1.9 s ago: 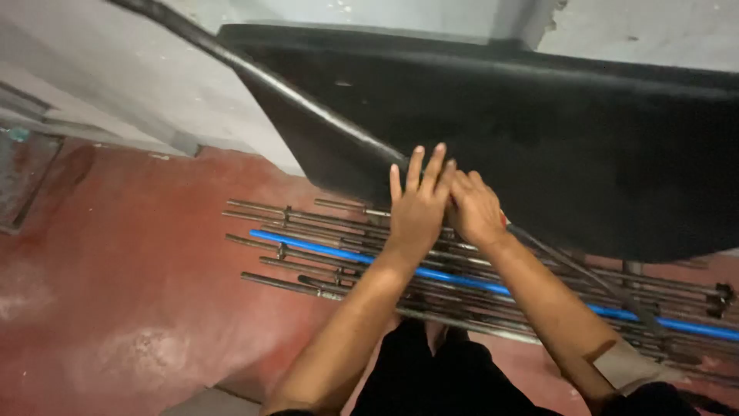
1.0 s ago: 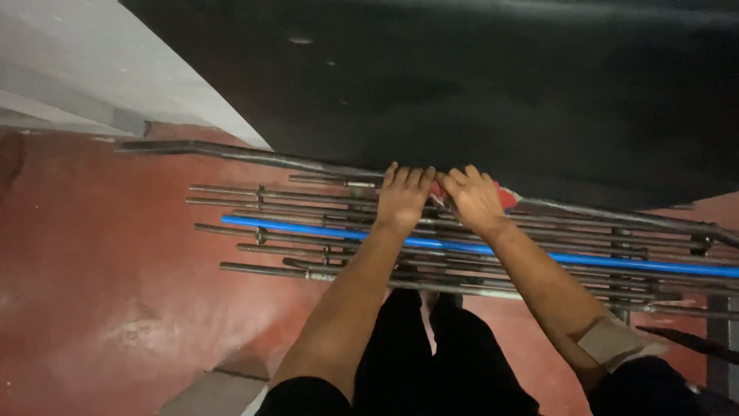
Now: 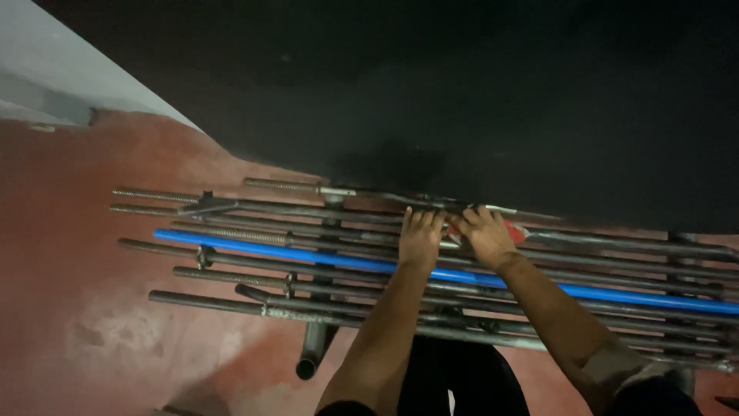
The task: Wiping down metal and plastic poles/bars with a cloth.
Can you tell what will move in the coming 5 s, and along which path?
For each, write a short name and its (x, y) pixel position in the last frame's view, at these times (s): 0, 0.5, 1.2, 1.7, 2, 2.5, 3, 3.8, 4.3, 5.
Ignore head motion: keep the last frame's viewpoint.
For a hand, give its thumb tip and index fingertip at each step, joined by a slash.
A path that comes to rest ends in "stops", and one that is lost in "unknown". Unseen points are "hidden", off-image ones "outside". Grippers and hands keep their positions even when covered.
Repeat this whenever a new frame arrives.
blue plastic pipe: (453, 276) (453, 276) (453, 272) (453, 262) (451, 267) (451, 269) (450, 274) (526, 203) (670, 181) hidden
red, navy and beige cloth: (506, 233) (515, 238) (499, 277) (499, 274) (498, 283) (502, 285) (499, 290) (636, 246) (732, 219) hidden
left hand: (442, 230)/(444, 211) (423, 241)/(432, 225) (427, 280)/(434, 248) (443, 292)/(437, 255) (435, 293)/(436, 258) (441, 280)/(438, 262) (435, 277)/(434, 265) (519, 209)/(541, 177) outside unknown
right hand: (462, 239)/(450, 215) (477, 235)/(465, 218) (460, 281)/(459, 267) (462, 277)/(455, 259) (460, 282)/(458, 264) (453, 286)/(457, 266) (460, 285)/(454, 265) (559, 230)/(547, 189) (696, 233)/(727, 148) unknown

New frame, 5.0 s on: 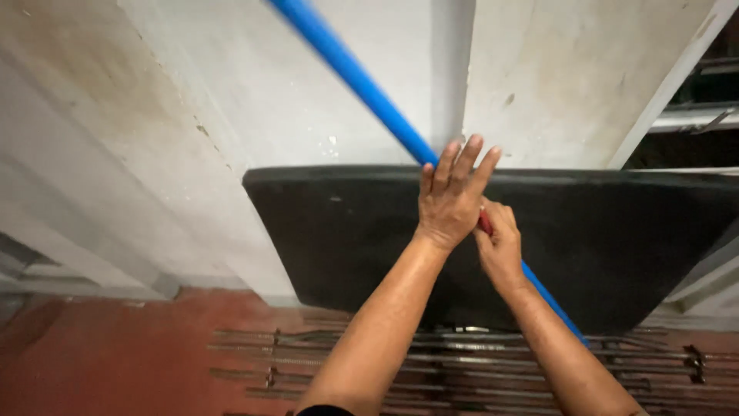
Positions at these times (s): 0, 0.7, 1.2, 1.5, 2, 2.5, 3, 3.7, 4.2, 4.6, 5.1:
blue plastic pipe: (468, 202) (480, 163) (523, 172) (555, 151) (583, 123) (561, 99) (557, 92) (610, 100) (607, 90) (609, 87) (644, 83)
red, navy and beige cloth: (484, 221) (484, 227) (530, 233) (622, 116) (651, 68) (623, 69) (679, 67) (617, 22) (610, 22) (608, 42) (623, 53)
left hand: (475, 176)/(495, 147) (498, 75)/(431, 17) (564, 107)/(521, 41) (593, 95)/(560, 23) (594, 87)/(581, 5) (606, 86)/(568, 30) (558, 62)/(560, 23) (629, 50)/outside (600, 52)/(621, 19) (617, 59)/(629, 42) (627, 83)/(642, 104)
right hand: (475, 226)/(476, 200) (487, 176)/(493, 155) (541, 186)/(546, 161) (646, 84)/(630, 38) outside (710, 1)/outside (702, 84)/(727, 16) outside outside (620, 21)/outside (647, 2)/outside

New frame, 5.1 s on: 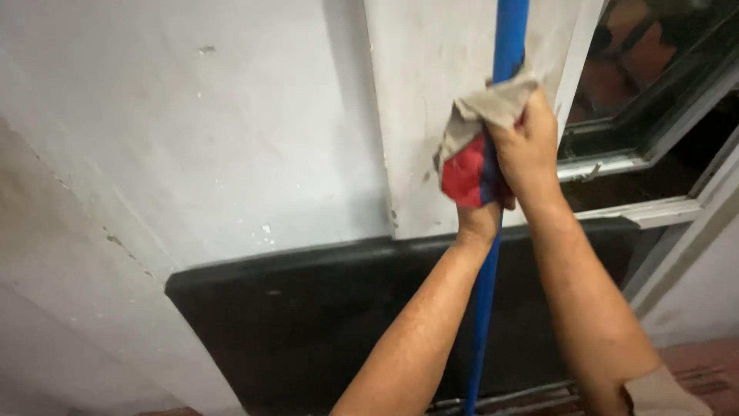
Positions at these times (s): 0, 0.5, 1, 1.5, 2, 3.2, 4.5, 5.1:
blue plastic pipe: (500, 156) (505, 171) (496, 171) (497, 173) (498, 172) (468, 182) (470, 179) (475, 168)
red, navy and beige cloth: (479, 139) (507, 153) (492, 218) (479, 263) (488, 262) (479, 281) (485, 229) (467, 239)
left hand: (491, 156)/(505, 168) (487, 165)/(458, 137) (527, 106)/(506, 115) (484, 111)/(512, 126) (486, 152)/(510, 158) (481, 238)/(479, 242) (475, 131)/(483, 142) (473, 111)/(490, 135)
right hand: (483, 107)/(496, 95) (505, 146)/(507, 135) (492, 193)/(493, 181) (495, 241)/(481, 233) (495, 252)/(488, 234) (482, 262)/(468, 264) (498, 173)/(492, 179) (464, 221)/(470, 195)

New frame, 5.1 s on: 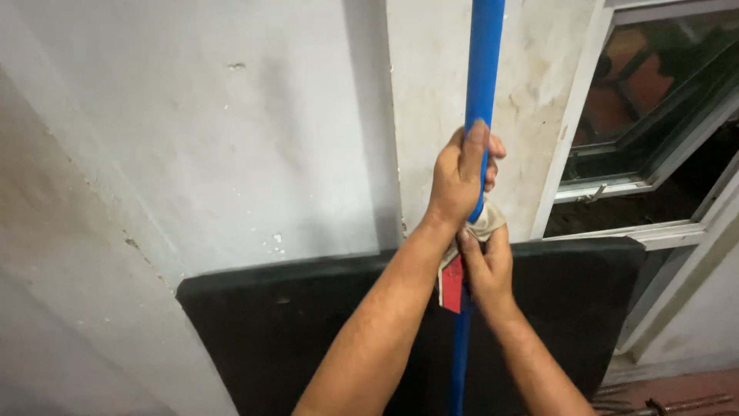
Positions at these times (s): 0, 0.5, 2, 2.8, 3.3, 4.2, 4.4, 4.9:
blue plastic pipe: (477, 179) (488, 186) (484, 212) (482, 201) (484, 198) (476, 162) (482, 137) (494, 137)
red, navy and beige cloth: (468, 248) (489, 231) (481, 242) (477, 223) (477, 230) (472, 200) (470, 195) (479, 210)
left hand: (476, 126)/(492, 149) (488, 168)/(506, 167) (486, 243)/(482, 220) (469, 231)/(474, 219) (436, 201)/(474, 184) (454, 206)/(474, 200) (465, 236)/(451, 225) (488, 225)/(490, 209)
right hand: (465, 230)/(472, 206) (503, 204)/(493, 195) (478, 239)/(486, 205) (482, 202)/(478, 186) (482, 225)/(484, 196) (470, 195)/(469, 177) (469, 181)/(472, 168) (479, 193)/(476, 181)

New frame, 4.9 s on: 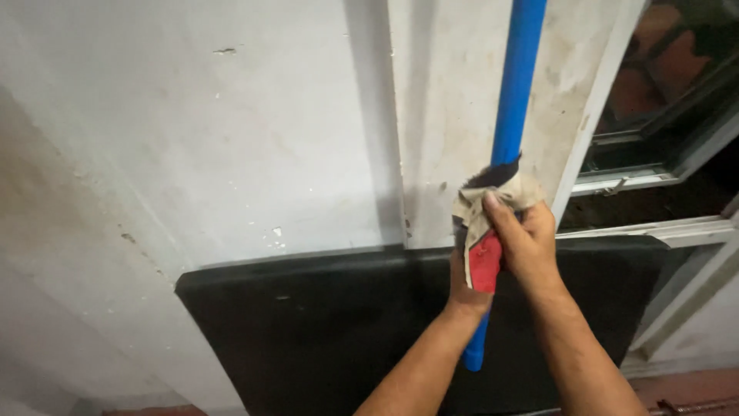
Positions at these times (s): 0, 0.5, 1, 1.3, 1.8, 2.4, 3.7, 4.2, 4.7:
blue plastic pipe: (508, 139) (512, 135) (522, 124) (513, 136) (512, 99) (557, 42) (528, 44) (502, 56) (516, 46)
red, navy and beige cloth: (488, 220) (492, 218) (523, 102) (498, 246) (502, 176) (537, 137) (530, 176) (505, 221) (508, 201)
left hand: (498, 236)/(500, 217) (499, 248)/(500, 232) (480, 235)/(518, 262) (503, 247)/(503, 234) (484, 220)/(502, 252) (530, 224)/(524, 230) (522, 220)/(536, 229) (503, 217)/(507, 209) (470, 165)/(482, 149)
right hand: (489, 202)/(487, 187) (505, 204)/(499, 192) (536, 74)/(529, 64) (502, 242)/(499, 225) (515, 157)/(505, 155) (542, 120)/(537, 104) (537, 155)/(523, 147) (500, 211)/(500, 184) (525, 169)/(507, 172)

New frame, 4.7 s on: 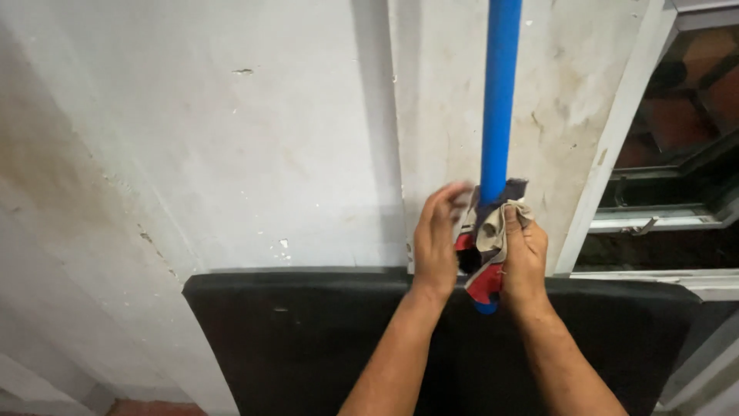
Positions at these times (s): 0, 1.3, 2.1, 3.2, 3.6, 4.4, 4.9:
blue plastic pipe: (501, 81) (501, 115) (488, 132) (503, 153) (515, 163) (496, 172) (509, 176)
red, navy and beige cloth: (490, 240) (499, 303) (490, 301) (496, 205) (513, 190) (487, 219) (494, 214)
left hand: (441, 204)/(460, 185) (493, 187)/(508, 200) (508, 196)/(484, 189) (491, 236)/(487, 214) (476, 260)/(502, 258) (476, 250)/(489, 242) (465, 259)/(464, 233)
right hand: (508, 208)/(491, 209) (502, 285)/(489, 282) (487, 274)/(480, 257) (496, 180)/(491, 168) (526, 147)/(514, 140) (486, 183)/(481, 165) (504, 181)/(495, 177)

